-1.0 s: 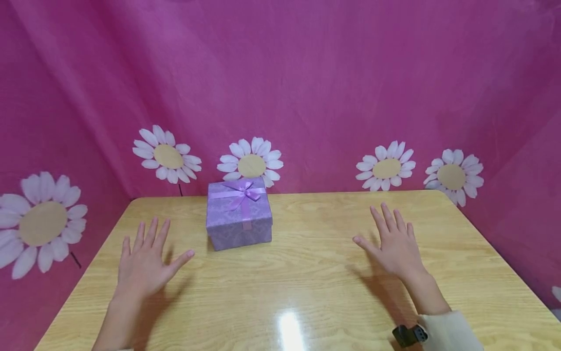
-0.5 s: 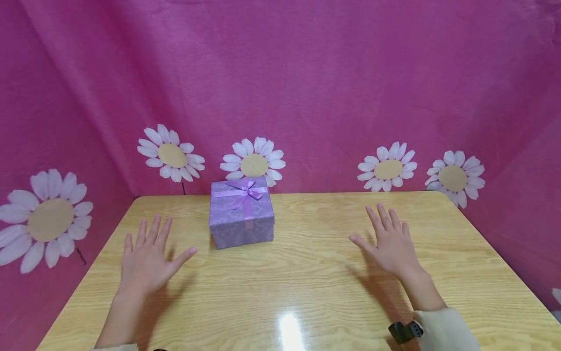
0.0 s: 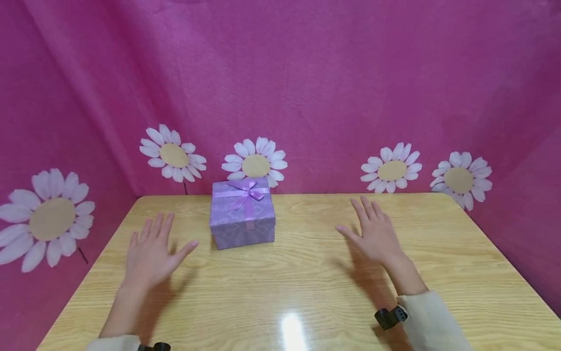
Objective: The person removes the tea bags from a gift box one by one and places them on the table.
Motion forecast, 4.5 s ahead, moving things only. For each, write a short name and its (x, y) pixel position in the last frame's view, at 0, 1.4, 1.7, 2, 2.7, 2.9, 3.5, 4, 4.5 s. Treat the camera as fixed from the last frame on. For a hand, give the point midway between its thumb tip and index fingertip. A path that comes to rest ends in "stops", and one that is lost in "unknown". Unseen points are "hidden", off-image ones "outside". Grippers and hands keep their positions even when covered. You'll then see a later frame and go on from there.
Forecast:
purple gift box lid with bow: (242, 203) (242, 203) (243, 203) (243, 202) (255, 214) (259, 218) (268, 224) (275, 233) (283, 243)
purple gift box base: (245, 235) (245, 235) (245, 235) (244, 236) (257, 249) (260, 252) (267, 263) (273, 273) (282, 284)
left hand: (192, 224) (211, 205) (218, 203) (221, 204) (232, 214) (235, 216) (243, 222) (249, 230) (254, 241)
right hand: (345, 211) (289, 198) (280, 198) (279, 200) (288, 212) (292, 216) (304, 226) (311, 235) (318, 241)

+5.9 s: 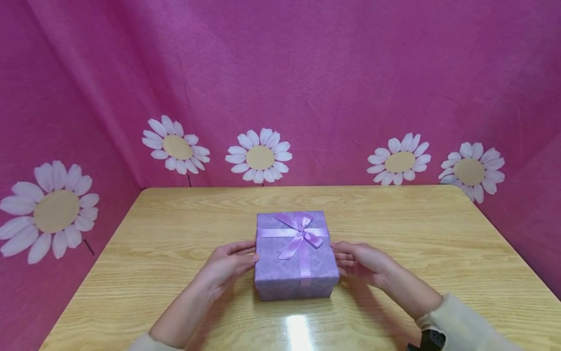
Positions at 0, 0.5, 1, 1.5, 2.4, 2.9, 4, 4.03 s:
purple gift box lid with bow: (295, 248) (291, 249) (288, 250) (288, 249) (289, 247) (289, 243) (278, 220) (277, 218)
purple gift box base: (295, 292) (291, 294) (287, 294) (284, 294) (284, 293) (283, 292) (287, 276) (287, 276)
left hand: (262, 247) (258, 248) (255, 249) (255, 247) (256, 245) (255, 241) (244, 219) (243, 217)
right hand: (331, 245) (328, 247) (324, 248) (323, 248) (325, 247) (325, 243) (315, 220) (313, 219)

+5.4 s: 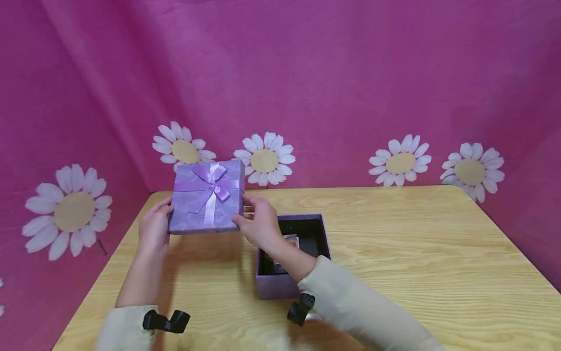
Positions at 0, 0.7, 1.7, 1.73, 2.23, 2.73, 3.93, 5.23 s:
purple gift box lid with bow: (207, 196) (188, 230) (192, 259) stops
red and black tea bag: (290, 244) (290, 244) (290, 244) (290, 244) (290, 244) (290, 244) (290, 244) (268, 251)
left hand: (181, 200) (167, 223) (169, 256) (169, 256) (167, 245) (198, 227) (262, 233) (263, 236)
right hand: (241, 205) (218, 242) (223, 272) (222, 271) (216, 248) (220, 237) (289, 230) (281, 235)

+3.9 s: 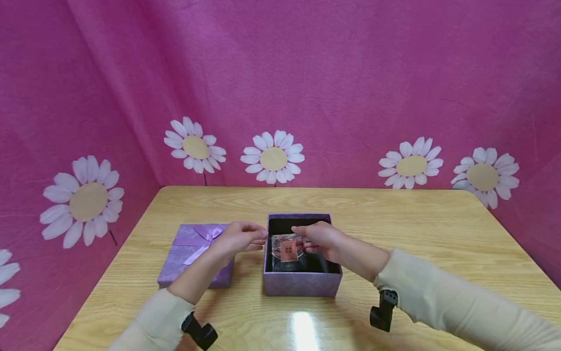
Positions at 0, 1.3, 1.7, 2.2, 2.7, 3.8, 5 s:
red and black tea bag: (288, 252) (279, 248) (278, 246) (282, 246) (291, 243) (308, 249) (344, 221)
right hand: (297, 229) (289, 233) (286, 239) (290, 237) (301, 232) (317, 235) (351, 215)

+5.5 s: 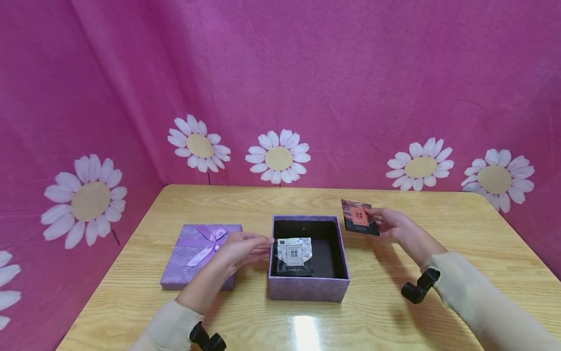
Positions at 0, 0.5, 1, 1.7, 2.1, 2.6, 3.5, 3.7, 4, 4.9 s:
right hand: (364, 210) (363, 205) (359, 205) (359, 211) (365, 207) (363, 204) (331, 202) (324, 206) (309, 216) (305, 239)

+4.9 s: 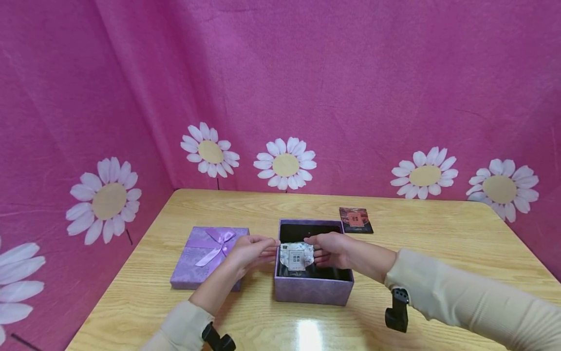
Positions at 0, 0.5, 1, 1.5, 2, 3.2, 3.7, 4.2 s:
white and black tea bag: (296, 259) (297, 259) (292, 257) (288, 252) (294, 251) (313, 252) (326, 248) (340, 241)
right hand: (310, 242) (310, 242) (300, 243) (294, 249) (303, 245) (320, 243) (333, 238) (349, 233)

